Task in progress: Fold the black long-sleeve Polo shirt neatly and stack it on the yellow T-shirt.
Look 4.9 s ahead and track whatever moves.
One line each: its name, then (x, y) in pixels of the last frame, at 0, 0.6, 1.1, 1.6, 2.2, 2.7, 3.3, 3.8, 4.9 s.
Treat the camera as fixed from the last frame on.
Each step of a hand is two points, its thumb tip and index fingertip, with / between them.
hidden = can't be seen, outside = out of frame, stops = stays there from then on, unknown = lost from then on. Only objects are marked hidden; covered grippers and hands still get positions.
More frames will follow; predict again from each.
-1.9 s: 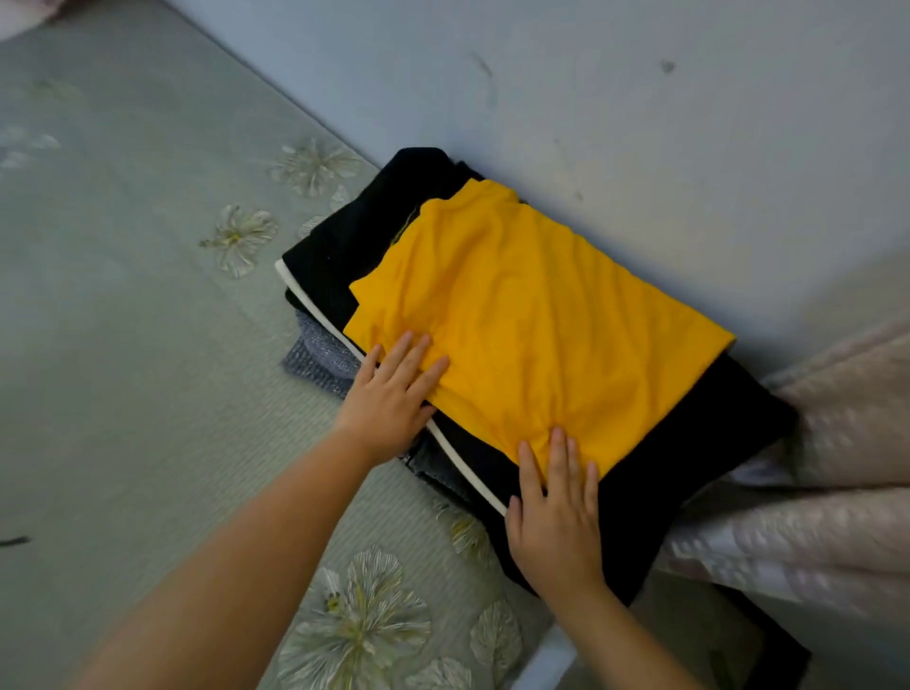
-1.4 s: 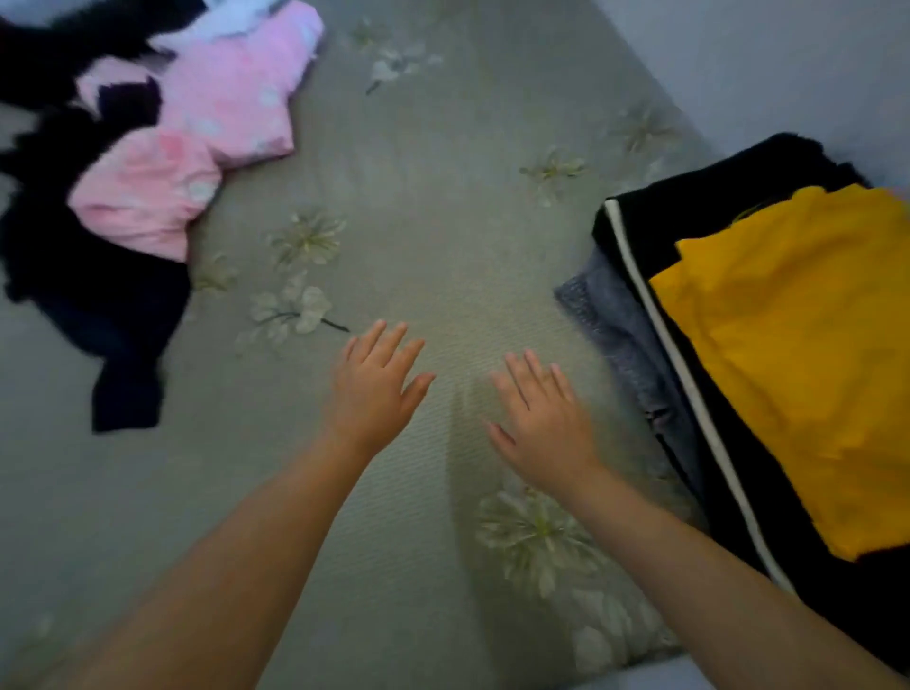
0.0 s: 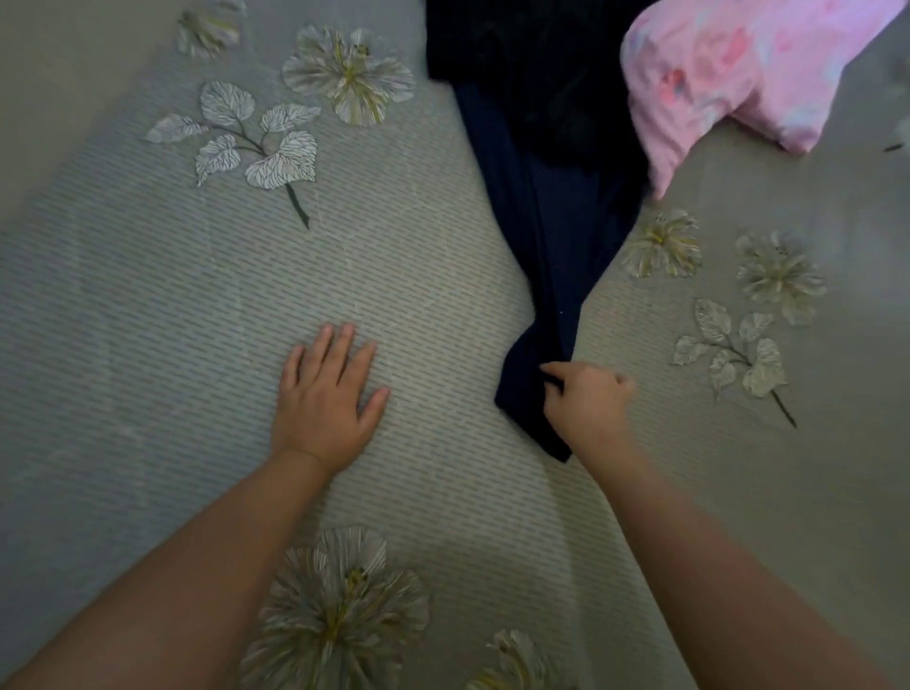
black long-sleeve polo shirt: (537, 71) (537, 71) (463, 323) (497, 342) (573, 430) (546, 441) (561, 358) (563, 357) (585, 376)
navy blue garment: (557, 242) (609, 519) (644, 680) (582, 580) stops
left hand: (386, 387)/(363, 343) (612, 598)/(617, 538) (646, 601)/(628, 555) (496, 614)/(508, 587) (636, 584)/(667, 518) (597, 671)/(582, 612) (573, 331)/(534, 319) (483, 465)/(448, 435) (535, 371)/(524, 323)
right hand: (554, 375)/(543, 353) outside (738, 686)/(736, 656) (641, 570)/(631, 558) outside outside outside (674, 411)/(670, 388) (630, 344)/(637, 336)

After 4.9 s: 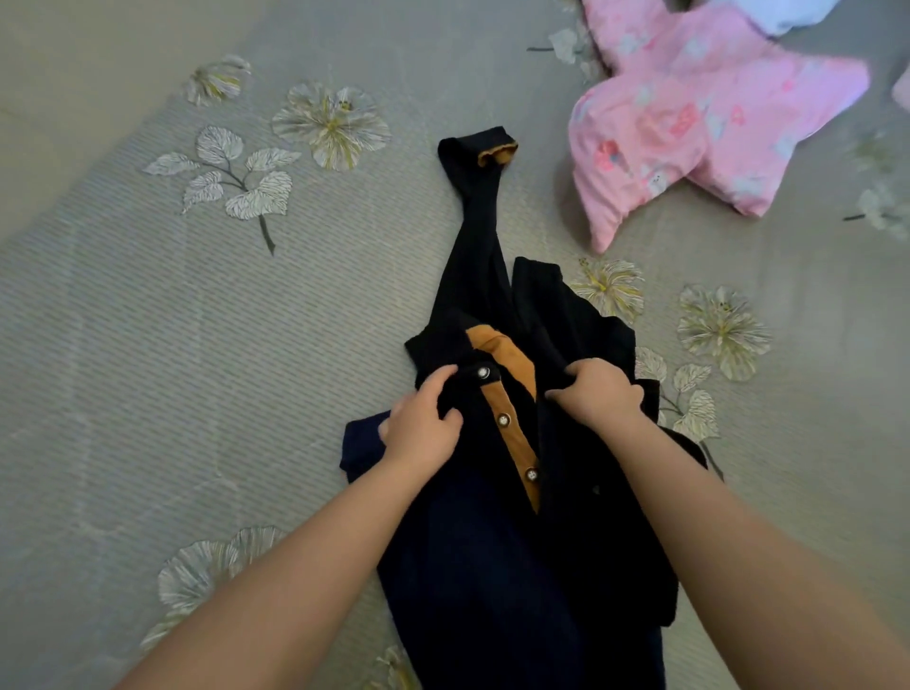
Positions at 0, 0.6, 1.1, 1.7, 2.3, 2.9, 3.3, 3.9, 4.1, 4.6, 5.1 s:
black long-sleeve polo shirt: (547, 413) (741, 497) hidden hidden hidden outside (143, 252) (222, 349) (212, 360) (153, 376) (128, 425)
left hand: (451, 399)/(448, 355) (663, 362)/(725, 364) unknown
right hand: (548, 383)/(560, 376) (886, 513)/(868, 495) unknown

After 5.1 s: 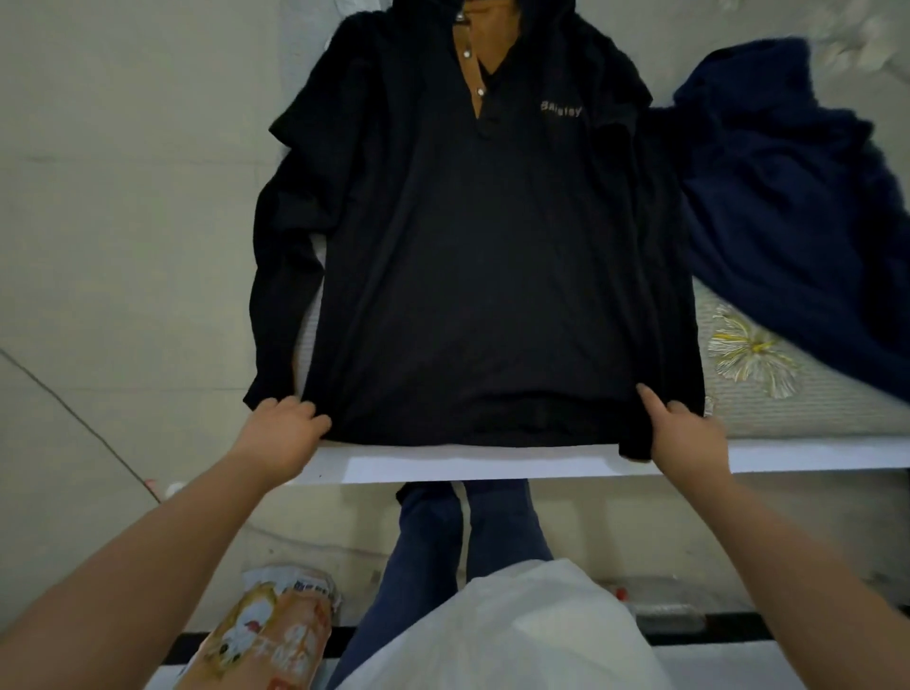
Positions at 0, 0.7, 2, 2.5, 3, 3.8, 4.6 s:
black long-sleeve polo shirt: (476, 242) (484, 258) (437, 245) (402, 169) (489, 200) (481, 190) (490, 198)
left hand: (313, 430)/(324, 417) (279, 495)/(320, 476) (307, 245)/(279, 236) (116, 165)/(98, 148) (447, 180)/(478, 179) (302, 160)/(310, 155) (354, 75)/(337, 104)
right hand: (659, 430)/(643, 375) (629, 486)/(615, 468) (390, 166)/(383, 143) (332, 157)/(310, 119) (601, 110)/(600, 102) (613, 95)/(604, 98) (625, 152)/(625, 139)

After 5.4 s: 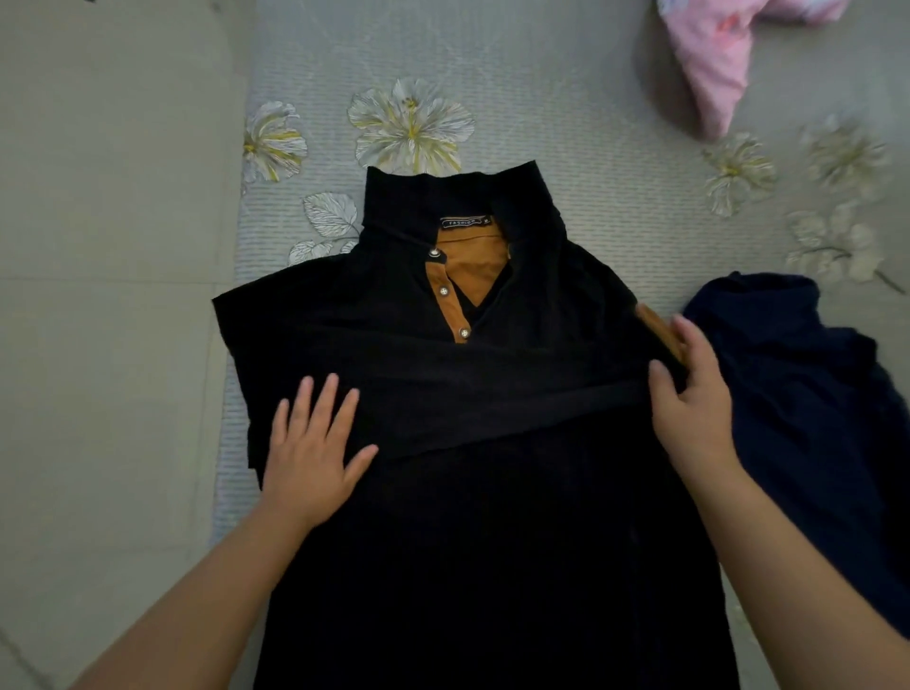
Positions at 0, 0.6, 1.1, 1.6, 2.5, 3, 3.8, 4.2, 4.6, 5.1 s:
black long-sleeve polo shirt: (476, 462) (470, 479) (530, 509) (507, 560) (454, 489) (477, 467) (548, 454) (563, 460) (552, 466) (555, 482)
left hand: (385, 429)/(349, 405) (485, 478)/(479, 419) (554, 481)/(548, 418) (354, 506)/(328, 452) (249, 419)/(284, 395) (392, 425)/(420, 398) (646, 323)/(621, 316) (637, 259)/(628, 283) (641, 269)/(641, 295) (636, 296)/(625, 272)
right hand: (653, 361)/(670, 314) (688, 628)/(708, 623) outside (655, 401)/(657, 384) (614, 405)/(602, 378) (625, 426)/(633, 396) (624, 422)/(623, 420) (640, 478)/(638, 481) (633, 424)/(635, 394) (668, 456)/(670, 436)

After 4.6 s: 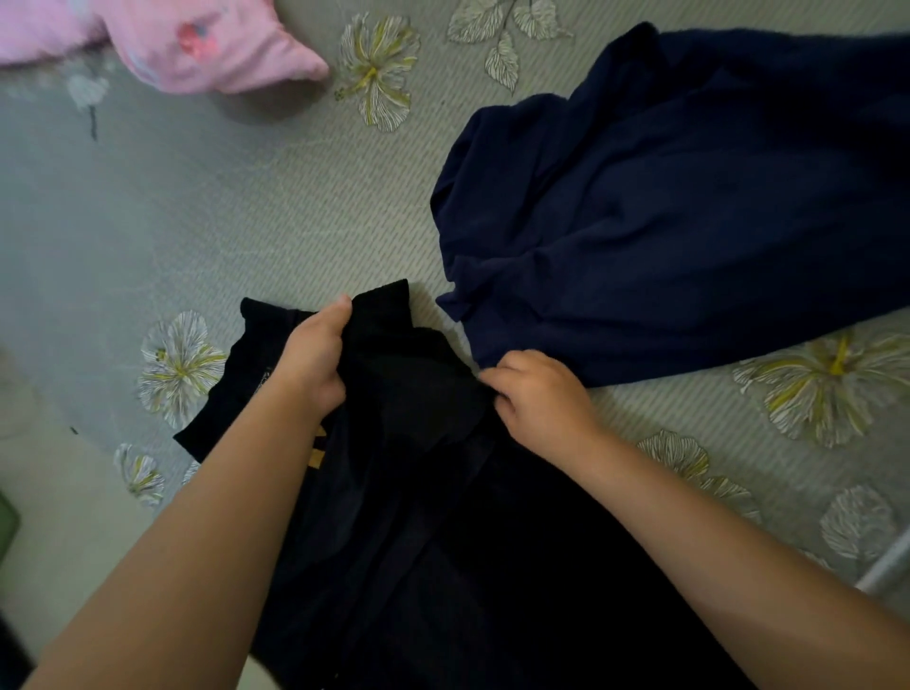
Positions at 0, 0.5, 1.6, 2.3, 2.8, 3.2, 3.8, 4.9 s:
black long-sleeve polo shirt: (448, 526) (481, 517) (439, 557) (406, 553) (411, 557) (438, 551) (454, 579) (478, 579)
left hand: (352, 294)/(380, 306) (387, 302)/(368, 287) outside/(347, 673) (213, 661)/(229, 654) (316, 610)/(286, 597) (391, 617)/(344, 596) outside outside
right hand: (498, 396)/(475, 369) (563, 377)/(544, 361) (547, 448)/(477, 418) (388, 316)/(412, 323) (402, 452)/(392, 411) (474, 485)/(436, 445) (754, 563)/(783, 560) (803, 611)/(729, 599)

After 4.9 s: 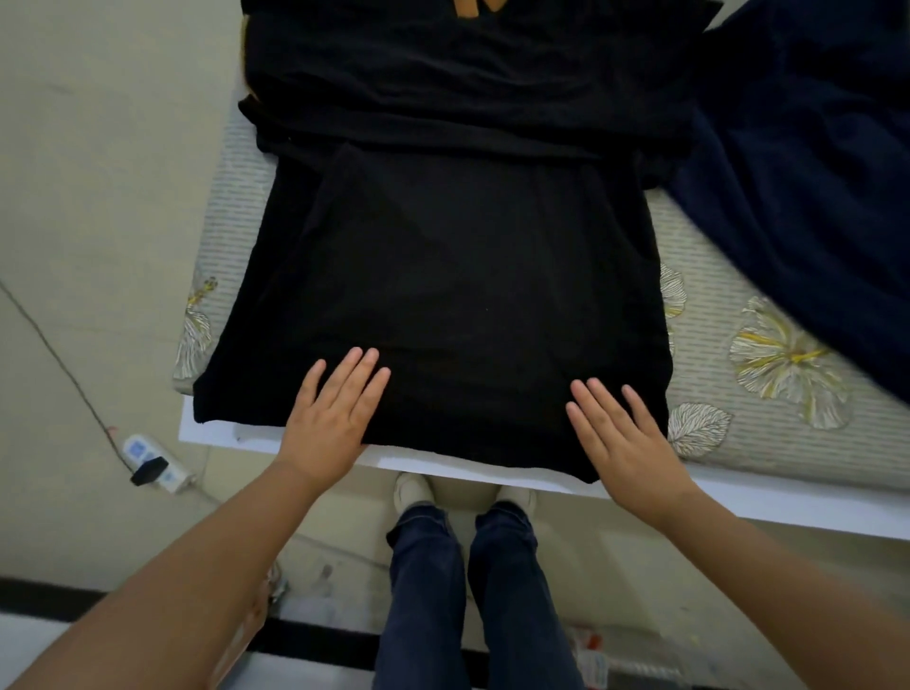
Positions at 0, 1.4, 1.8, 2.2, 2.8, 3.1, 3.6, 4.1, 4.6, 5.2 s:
black long-sleeve polo shirt: (455, 213) (397, 246) (444, 152) (453, 131) (445, 130) (445, 130) (428, 111) (411, 157) (344, 195) (462, 226)
left hand: (344, 453)/(370, 371) (48, 408)/(82, 369) (145, 40)/(182, 24) outside (335, 132)/(314, 121) (316, 156)/(325, 107) (244, 138)/(303, 106) (194, 178)/(232, 181) (191, 213)/(240, 220) (549, 133)/(577, 113)
right hand: (617, 433)/(581, 393) (744, 415)/(740, 324) (753, 99)/(747, 105) outside/(686, 2) (502, 172)/(520, 165) (504, 180)/(525, 163) (157, 269)/(243, 246) (253, 335)/(286, 293) (221, 384)/(250, 329) (579, 305)/(600, 308)

